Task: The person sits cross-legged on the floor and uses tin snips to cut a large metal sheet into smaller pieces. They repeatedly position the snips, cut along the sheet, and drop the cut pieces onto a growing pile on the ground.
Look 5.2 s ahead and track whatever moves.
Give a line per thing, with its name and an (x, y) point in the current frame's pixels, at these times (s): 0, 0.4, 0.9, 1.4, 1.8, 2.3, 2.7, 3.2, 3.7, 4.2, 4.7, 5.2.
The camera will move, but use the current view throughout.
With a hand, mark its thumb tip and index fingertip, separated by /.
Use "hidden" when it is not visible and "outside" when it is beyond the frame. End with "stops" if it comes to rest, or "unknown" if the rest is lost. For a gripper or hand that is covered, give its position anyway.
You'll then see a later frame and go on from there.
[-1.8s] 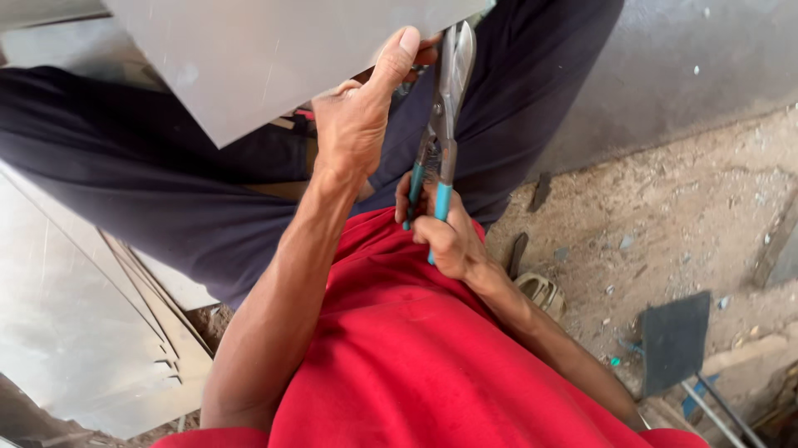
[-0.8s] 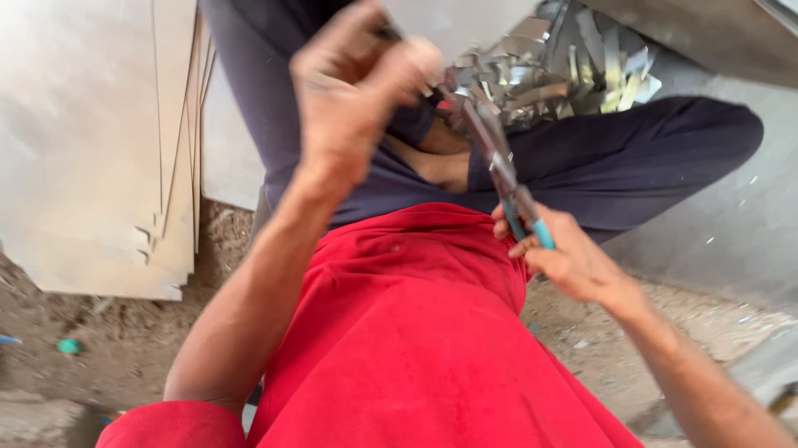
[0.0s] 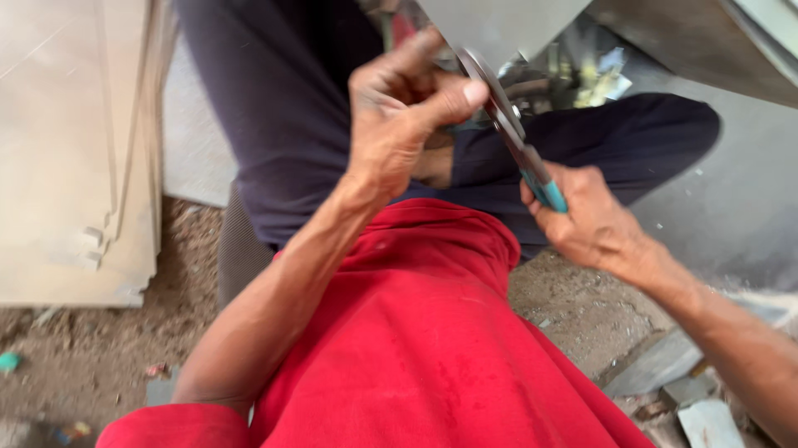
tin snips with blue handles: (514, 134) (529, 218) (476, 173) (469, 149) (504, 206) (521, 181) (516, 100) (518, 66) (558, 163) (513, 163) (498, 146) (516, 186)
large metal sheet: (505, 22) (539, 54) (597, 83) (613, 102) (691, 16) outside outside outside outside (608, 4) (578, 41) (573, 45)
left hand: (475, 92)/(468, 40) (521, 106)/(499, 103) (455, 72)/(464, 50) (469, 79)/(422, 46) outside/(566, 38) outside outside outside outside outside (534, 37)/(526, 39) outside/(489, 25)
right hand: (538, 208)/(530, 200) (537, 282)/(521, 254) (490, 266)/(464, 229) (476, 240)/(465, 233) (494, 263)/(489, 261) (523, 240)/(509, 238) (560, 185)/(528, 155) (568, 128)/(557, 119) (564, 222)/(557, 221) (507, 239)/(486, 213) (473, 226)/(460, 208) (504, 252)/(488, 231)

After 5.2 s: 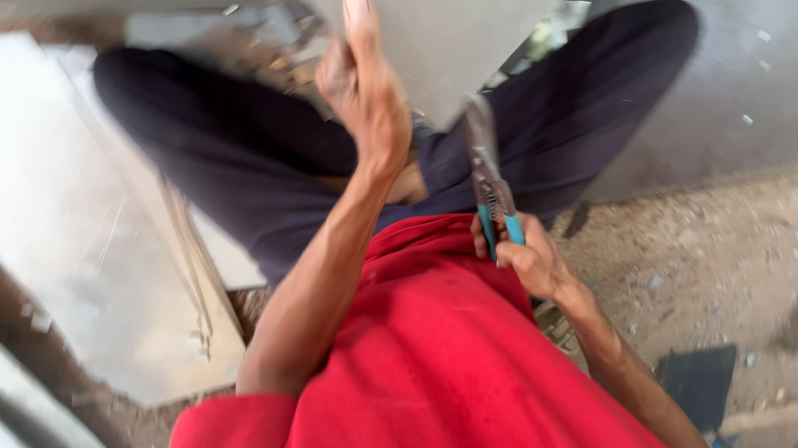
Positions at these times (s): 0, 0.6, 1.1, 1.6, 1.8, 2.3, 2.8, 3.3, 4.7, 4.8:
tin snips with blue handles: (487, 180) (534, 138) (497, 192) (405, 143) (403, 139) (412, 140) (401, 129) (470, 168) (532, 159) (530, 178)
large metal sheet: (449, 44) outside (364, 29) (212, 84) (209, 90) (198, 85) (200, 83) (178, 78) outside outside
left hand: (370, 11)/(367, 69) (526, 53)/(527, 38) (339, 32)/(341, 40) (308, 111)/(308, 105) (307, 112)/(306, 109) (305, 119)/(308, 116) (311, 126)/(314, 128) (271, 96)/(264, 70) (544, 54)/(540, 45) (540, 55)/(528, 40)
right hand: (501, 248)/(480, 232) (515, 217)/(499, 209) (513, 250)/(497, 244) (453, 228)/(406, 185) (456, 228)/(410, 182) (449, 211)/(440, 207) (445, 205)/(439, 203) (493, 229)/(492, 229) (505, 236)/(484, 206) (515, 253)/(492, 213)

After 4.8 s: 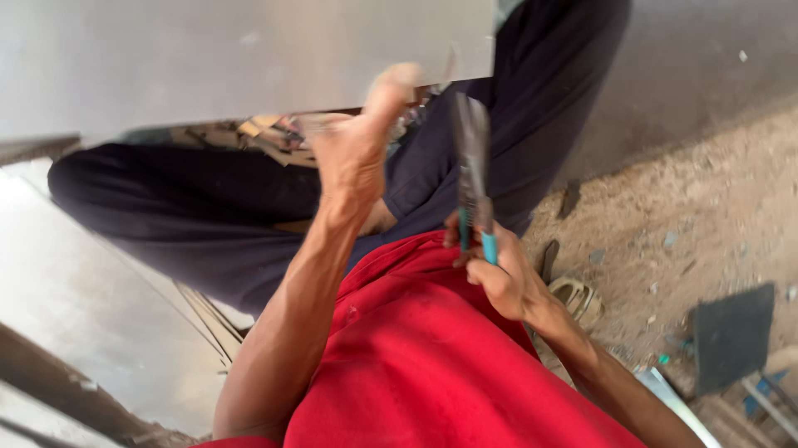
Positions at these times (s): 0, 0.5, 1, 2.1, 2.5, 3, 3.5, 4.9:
tin snips with blue handles: (473, 180) (465, 135) (477, 175) (397, 132) (418, 159) (208, 250) (287, 172) (358, 158)
large metal sheet: (249, 52) (244, 73) (336, 34) (299, 30) outside (113, 312) (120, 310) (120, 310)
large metal sheet: hidden hidden hidden hidden outside outside outside (246, 72)
left hand: (419, 73)/(410, 56) (429, 75)/(426, 70) (429, 108)/(398, 78) (263, 158)/(223, 149) (31, 102)/(111, 130) (97, 312)/(103, 313) outside (178, 90)/(219, 106)
right hand: (473, 262)/(447, 224) (476, 231)/(455, 204) (495, 243)/(473, 222) (469, 182)/(462, 179) (462, 221)/(445, 222) (285, 287)/(278, 290) (354, 235)/(347, 232) (406, 222)/(400, 215)

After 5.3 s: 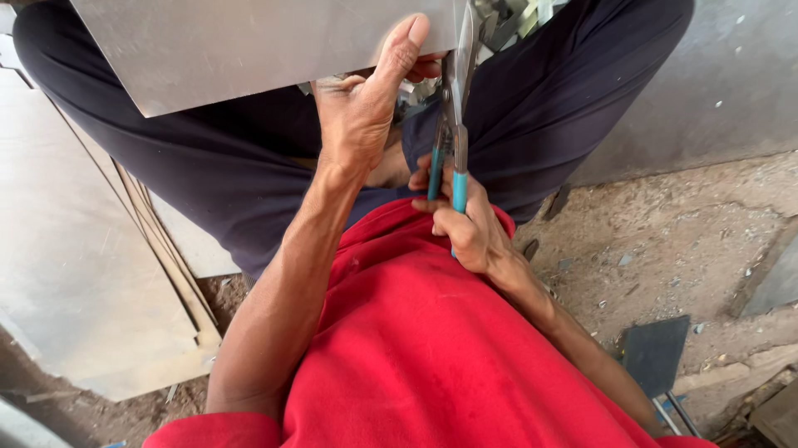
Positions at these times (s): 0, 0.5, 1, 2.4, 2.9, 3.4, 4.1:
tin snips with blue handles: (454, 118) (455, 114) (465, 126) (501, 106) (447, 145) (369, 98) (490, 150)
large metal sheet: (262, 40) (257, 54) (218, 30) (333, 9) (274, 5) outside (283, 18)
left hand: (415, 33)/(423, 22) (417, 42)/(423, 35) (413, 19)/(401, 15) (490, 26)/(485, 10) (303, 27)/(312, 44) (248, 104)/(168, 39) (79, 58)/(106, 74)
right hand: (444, 217)/(422, 165) (441, 202)/(432, 192) (472, 204)/(469, 200) (478, 197)/(457, 183) (487, 221)/(457, 197) (445, 170)/(411, 148) (525, 217)/(497, 192)

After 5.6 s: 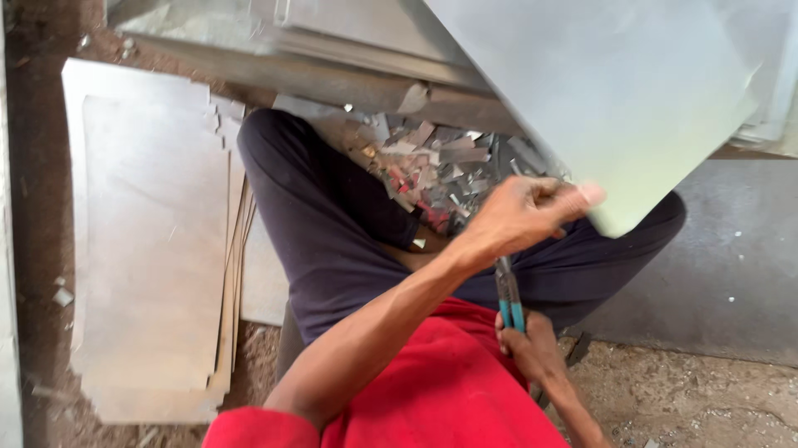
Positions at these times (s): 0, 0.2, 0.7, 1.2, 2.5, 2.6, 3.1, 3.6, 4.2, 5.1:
tin snips with blue handles: (507, 284) (512, 271) (468, 216) (468, 183) (499, 248) (501, 248) (530, 272) (544, 254) (515, 267) (456, 223)
large metal sheet: (611, 87) (553, 72) (501, 100) (478, 92) (552, 170) (550, 170) (536, 149) (452, 131) (543, 168) (454, 143)
left hand: (555, 177)/(549, 180) (429, 138)/(430, 136) (377, 165)/(380, 151) (372, 155)/(345, 155) (492, 182)/(495, 179) (494, 182)/(495, 179) (502, 131)/(483, 169) (563, 193)/(560, 185) (514, 159)/(511, 159) (408, 178)/(406, 178)
right hand: (504, 329)/(500, 329) (510, 327)/(505, 328) (507, 275)/(480, 253) (521, 218)/(519, 221) (482, 313)/(473, 298) (487, 313)/(477, 303) (519, 335)/(504, 316) (515, 308)/(503, 291) (508, 329)/(495, 320) (477, 290)/(454, 267)

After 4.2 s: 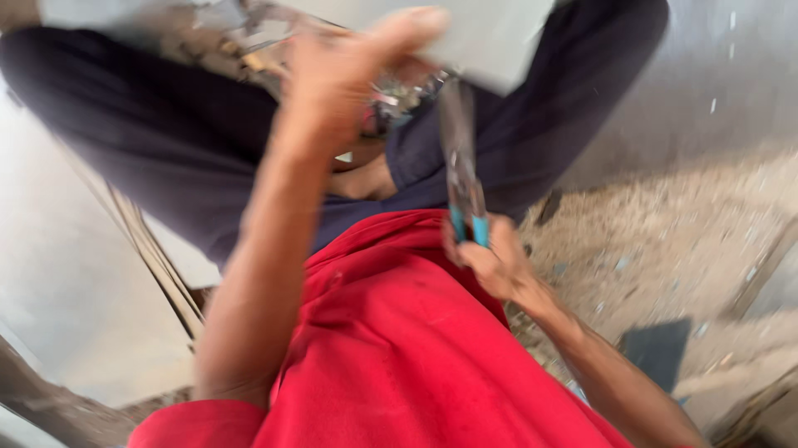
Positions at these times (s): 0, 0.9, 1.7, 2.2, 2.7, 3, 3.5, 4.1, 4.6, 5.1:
tin snips with blue handles: (461, 168) (368, 139) (356, 138) (362, 127) (454, 173) (486, 162) (502, 123) (494, 141) (490, 137) (484, 131)
large metal sheet: (455, 27) (289, 36) (300, 29) (303, 23) (285, 38) outside (262, 3) (265, 14) (283, 23) (276, 29)
left hand: (407, 26)/(405, 26) (252, 115)/(253, 111) (266, 122)/(270, 128) (272, 122)/(270, 126) (211, 73)/(209, 59) (416, 42)/(412, 57) (491, 72)/(481, 57) (478, 63)/(473, 45) (489, 63)/(481, 59) (494, 68)/(477, 59)
right hand: (465, 247)/(450, 238) (414, 222)/(383, 196) (418, 237)/(387, 205) (409, 202)/(406, 200) (459, 233)/(454, 233) (462, 239)/(442, 202) (463, 220)/(448, 170) (463, 229)/(438, 204) (483, 233)/(461, 189) (479, 234)/(459, 210)

